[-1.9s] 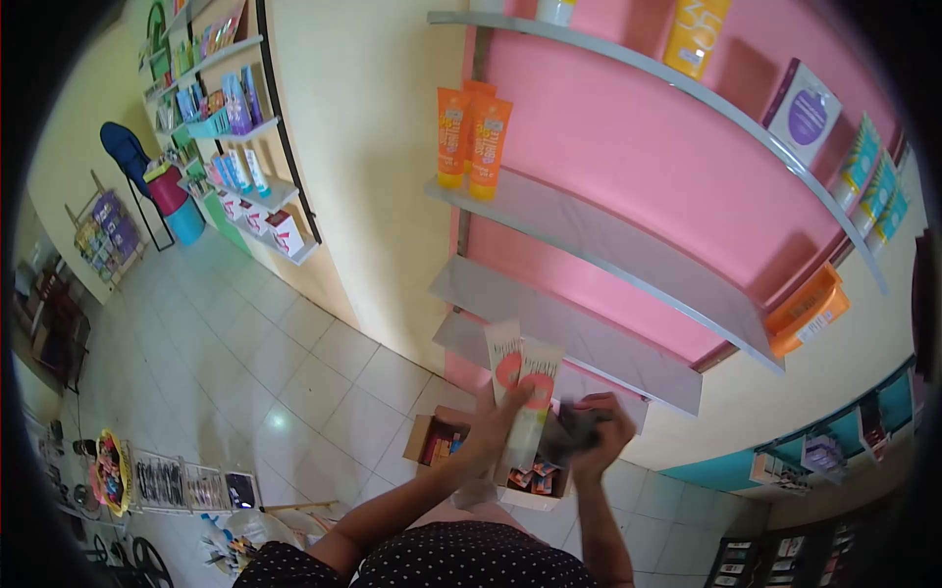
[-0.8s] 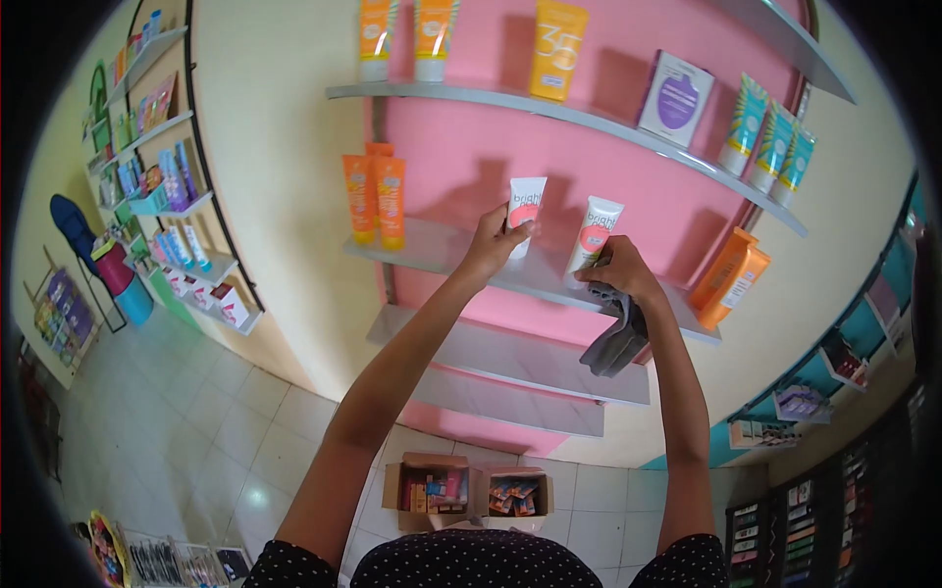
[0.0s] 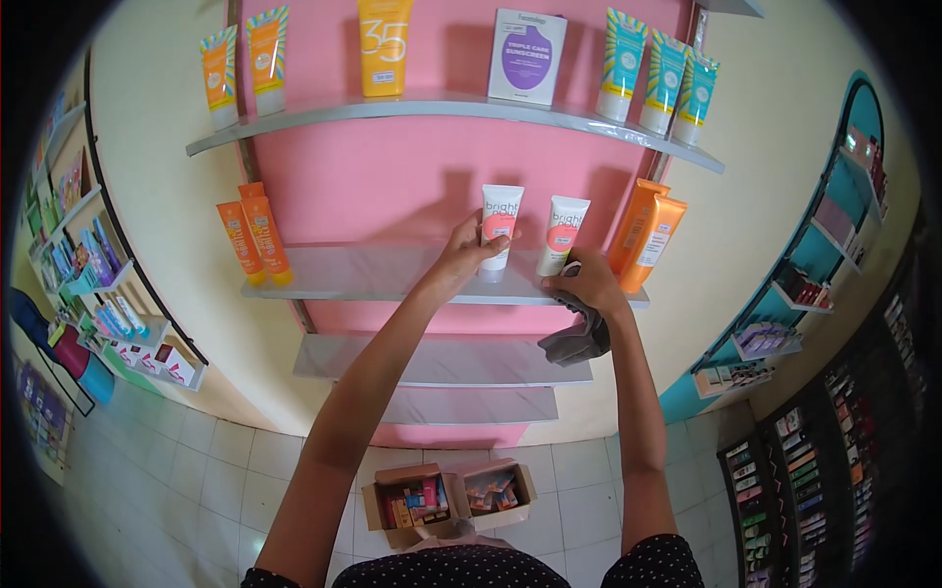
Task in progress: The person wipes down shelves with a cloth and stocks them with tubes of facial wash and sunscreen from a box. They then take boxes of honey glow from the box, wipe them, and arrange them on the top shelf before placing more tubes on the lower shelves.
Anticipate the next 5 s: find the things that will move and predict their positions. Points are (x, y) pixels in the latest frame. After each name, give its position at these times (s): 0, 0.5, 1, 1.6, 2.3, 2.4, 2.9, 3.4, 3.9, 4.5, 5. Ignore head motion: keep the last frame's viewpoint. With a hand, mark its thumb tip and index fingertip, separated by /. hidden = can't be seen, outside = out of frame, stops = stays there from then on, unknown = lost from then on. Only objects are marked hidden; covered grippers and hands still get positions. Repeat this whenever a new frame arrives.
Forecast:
grey cloth: (578, 335) (598, 341) (575, 346) (579, 352) (577, 358) (577, 359) (566, 362) (628, 345) (580, 363) (663, 317) (644, 323)
white and coral Bright Now tube: (497, 225) (527, 233) (530, 226) (531, 228) (529, 230) (530, 229) (538, 231) (522, 230) (499, 226) stops
white and coral Bright Now tube: (561, 235) (585, 239) (587, 234) (591, 236) (593, 237) (593, 237) (570, 233) (552, 233) (528, 228) stops
orange tube with white label: (652, 244) (652, 244) (652, 244) (652, 244) (652, 244) (652, 244) (652, 244) (654, 240) (598, 229) stops
left hand: (511, 235)/(511, 218) (539, 240)/(537, 223) (537, 260)/(538, 236) (535, 264)/(537, 243) (537, 265)/(536, 239) (536, 264)/(533, 237) (563, 266)/(557, 246) (552, 262)/(543, 243) (531, 256)/(521, 241) (532, 257)/(521, 237) unknown
right hand: (548, 285)/(555, 264) (569, 287)/(574, 264) (559, 273)/(584, 265) (562, 274)/(587, 269) (566, 279)/(590, 268) (567, 280)/(590, 271) (546, 287)/(566, 278) (624, 274)/(660, 263) (568, 275)/(601, 267) (636, 255)/(642, 236) (623, 267)/(625, 250)

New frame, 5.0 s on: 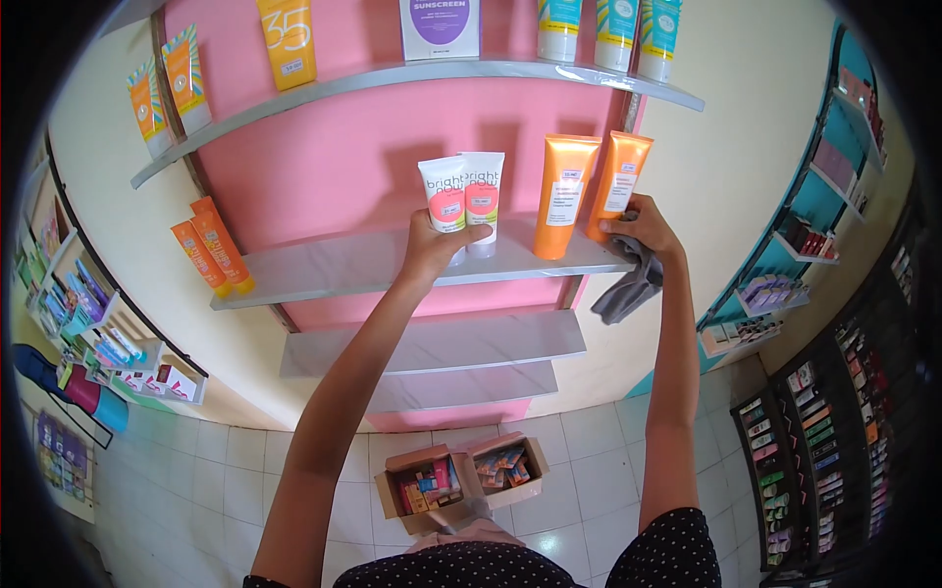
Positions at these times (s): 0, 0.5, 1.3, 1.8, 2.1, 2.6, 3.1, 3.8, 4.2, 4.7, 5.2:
grey cloth: (631, 288) (639, 299) (501, 330) (511, 333) (513, 339) (468, 490) (463, 503) (455, 486) (403, 522) (379, 505) (369, 460)
metallic pink tube: hidden hidden hidden hidden hidden hidden hidden hidden (387, 519) (333, 503) (330, 431)
right hand: (601, 227)/(602, 208) (613, 238)/(614, 213) (473, 246)/(491, 224) (486, 252)/(497, 230) (488, 257)/(502, 225) (444, 448)/(444, 435) (459, 505)/(457, 500) (437, 499)/(434, 494) (399, 530)/(400, 521) (366, 465)/(362, 473) (365, 464)/(358, 443)

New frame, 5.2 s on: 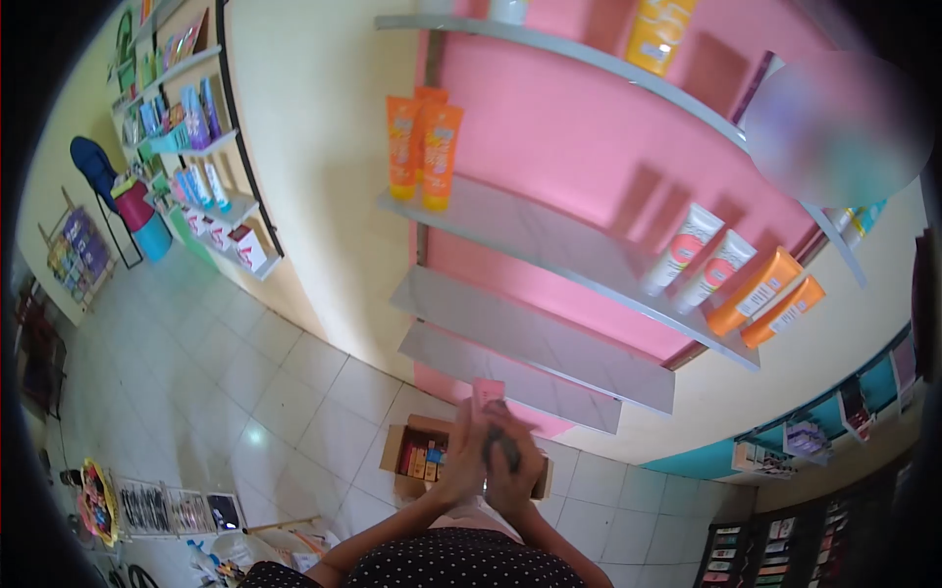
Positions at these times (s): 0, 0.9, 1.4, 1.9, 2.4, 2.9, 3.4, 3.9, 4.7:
grey cloth: (500, 441) (577, 491) (580, 489) (570, 492) (551, 482) (550, 487) (414, 391) (329, 425) (338, 421)
metallic pink tube: (487, 400) (607, 210) (599, 205) (556, 187) (578, 197) (602, 204) stops
orange sunscreen tube with yellow cap: (427, 115) (427, 115) (427, 115) (427, 115) (427, 115) (427, 115) (427, 115) (432, 115) (508, 165)
left hand: (478, 421)/(477, 400) (622, 224)/(621, 188) (607, 232)/(613, 192) (561, 213)/(570, 174) (584, 224)/(590, 188) (596, 240)/(600, 197) (406, 365)/(417, 337) (310, 399)/(323, 382) (321, 394)/(334, 376)
right hand: (496, 443)/(495, 420) (604, 469)/(600, 457) (604, 468)/(597, 455) (595, 466)/(591, 456) (575, 454)/(568, 445) (578, 457)/(568, 451) (465, 276)/(458, 267) (438, 91)/(448, 90) (518, 122)/(527, 117)

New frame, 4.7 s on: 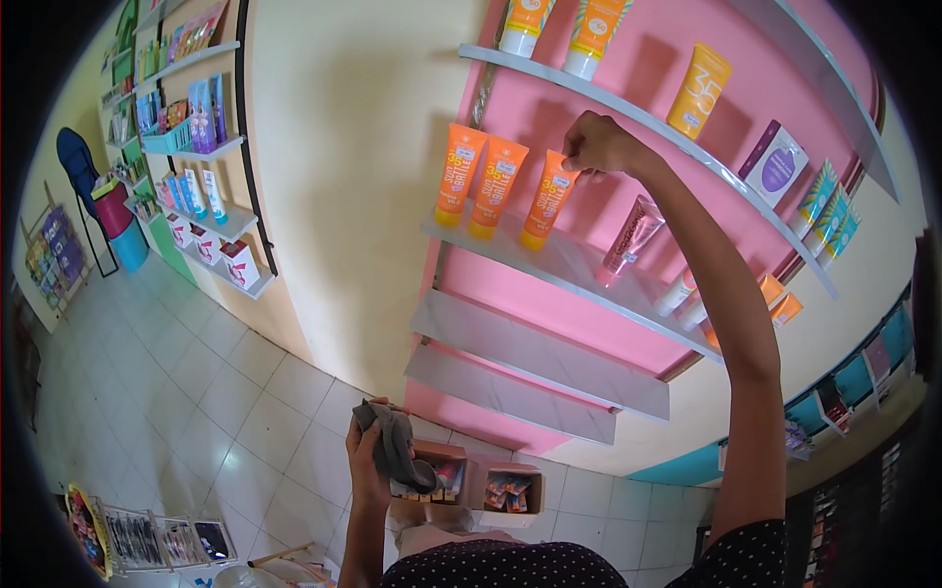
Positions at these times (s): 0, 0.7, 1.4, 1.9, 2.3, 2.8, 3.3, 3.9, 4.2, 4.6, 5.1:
grey cloth: (395, 447) (401, 450) (629, 402) (478, 324) (511, 458) (451, 491) (453, 485) (463, 510) (446, 510) (465, 512) (563, 451)
hot pink tube with green cap: hidden hidden hidden (402, 479) (402, 479) (402, 479) (403, 471) (405, 471) (416, 485) (415, 483) (501, 438)
hot pink tube with green cap: hidden hidden hidden hidden (443, 470) (443, 470) (439, 471) (451, 493) (439, 486) (435, 477) (529, 439)
left hand: (377, 421)/(384, 402) (386, 427)/(391, 406) (493, 471)/(479, 444) (398, 535)/(385, 528) (406, 554)/(398, 552) (426, 493)/(427, 496) (408, 479)/(399, 478) (409, 479)/(399, 478) (429, 487)/(426, 486) (442, 491)/(434, 479) (526, 447)/(517, 435)
right hand: (569, 164)/(575, 159) (583, 194)/(588, 149) (652, 394)/(662, 382) (473, 337)/(480, 322) (518, 460)/(517, 461) (440, 482)/(450, 477) (439, 473)/(445, 476) (453, 500)/(456, 496) (440, 499)/(444, 486) (450, 512)/(447, 479) (555, 454)/(559, 428)

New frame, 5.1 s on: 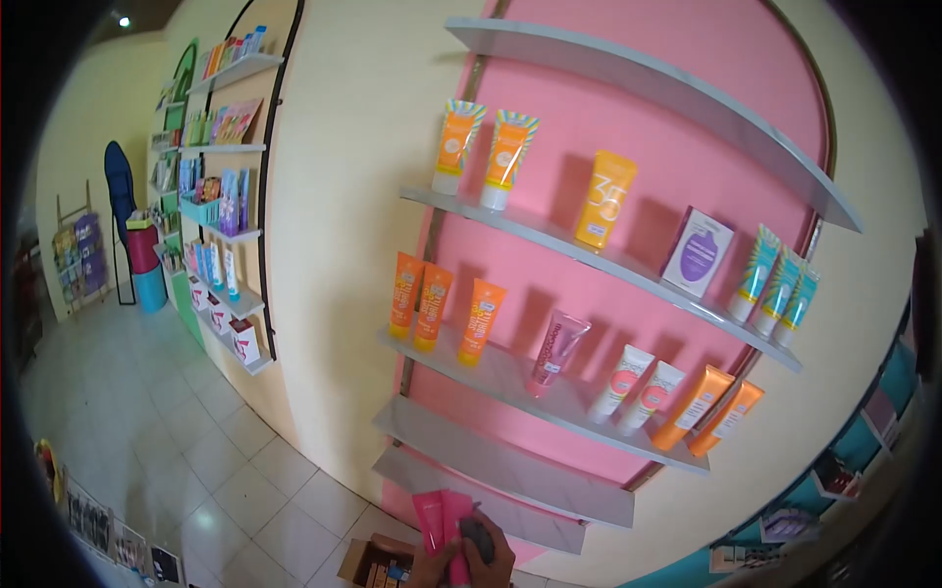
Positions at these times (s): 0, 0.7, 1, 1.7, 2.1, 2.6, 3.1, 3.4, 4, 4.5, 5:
grey cloth: (477, 538) (437, 525) (440, 530) (428, 555) (422, 566) (418, 516) (433, 477) (423, 462) (424, 462) (432, 467) (438, 468)
hot pink tube with green cap: (430, 523) (396, 489) (393, 488) (382, 485) (384, 488) (387, 456) (404, 383) (413, 380) (414, 392) stops
hot pink tube with green cap: (458, 529) (430, 489) (423, 491) (404, 506) (432, 503) (442, 470) (457, 429) (446, 412) stops
left hand: (449, 533)/(448, 525) (413, 512)/(418, 504) (409, 505)/(419, 498) (400, 496)/(404, 499) (376, 475)/(402, 490) (396, 459)/(393, 453) (409, 399)/(404, 380) (413, 401)/(411, 378) (410, 416)/(410, 391) (406, 421)/(407, 395) (403, 420)/(404, 397)
right hand: (467, 539)/(475, 518) (425, 531)/(426, 504) (422, 540)/(421, 516) (404, 550)/(417, 535) (425, 536)/(420, 527) (402, 496)/(411, 481) (416, 442)/(433, 436) (410, 422)/(437, 416) (412, 423)/(441, 414) (421, 431)/(440, 419) (424, 433)/(434, 428)

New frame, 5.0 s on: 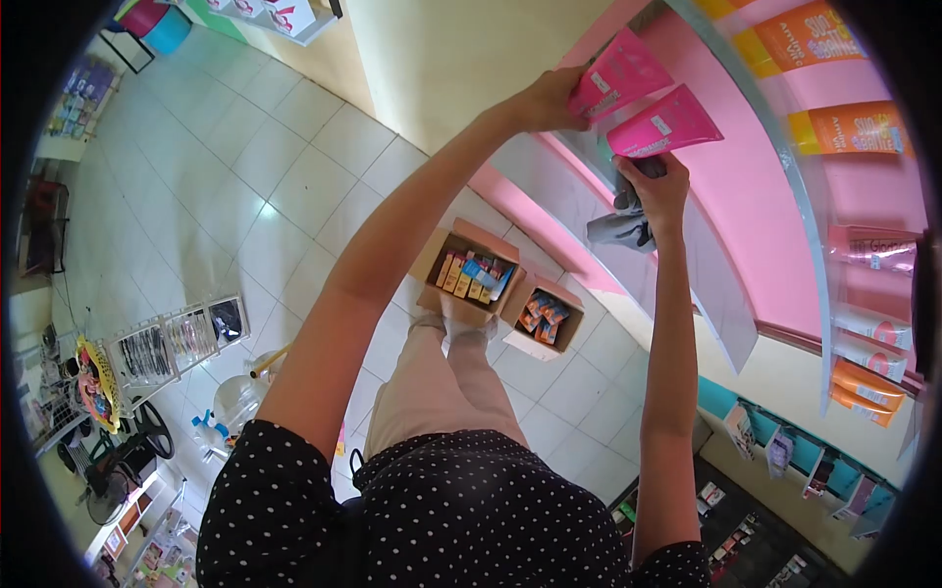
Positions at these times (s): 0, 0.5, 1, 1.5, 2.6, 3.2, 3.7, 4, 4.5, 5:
grey cloth: (624, 223) (641, 278) (498, 363) (488, 301) (487, 312) (499, 309) (488, 345) (536, 379) (638, 444) (645, 418)
blue Azzura face wash tube: (473, 269) (473, 269) (473, 269) (470, 268) (440, 308) (443, 308) (458, 304) (495, 337) (650, 383) (722, 321)
blue Azzura face wash tube: (502, 282) (502, 282) (502, 282) (502, 282) (497, 274) (494, 281) hidden hidden hidden (711, 348)
left hand: (590, 126)/(597, 86) (525, 112)/(515, 73) (441, 331)/(436, 320) (460, 340)/(456, 335) (445, 310)/(448, 316) (451, 316)/(440, 306) (467, 318)/(472, 315) (502, 352)/(503, 344) (648, 395)/(641, 382) (714, 345)/(691, 335)
right hand: (620, 160)/(634, 154) (685, 238)/(671, 243) (492, 345)/(490, 337) (483, 283)/(488, 272) (486, 289)/(501, 285) (498, 295)/(505, 293) (473, 341)/(469, 329) (541, 361)/(545, 338) (629, 434)/(663, 415) (675, 380)/(665, 352)

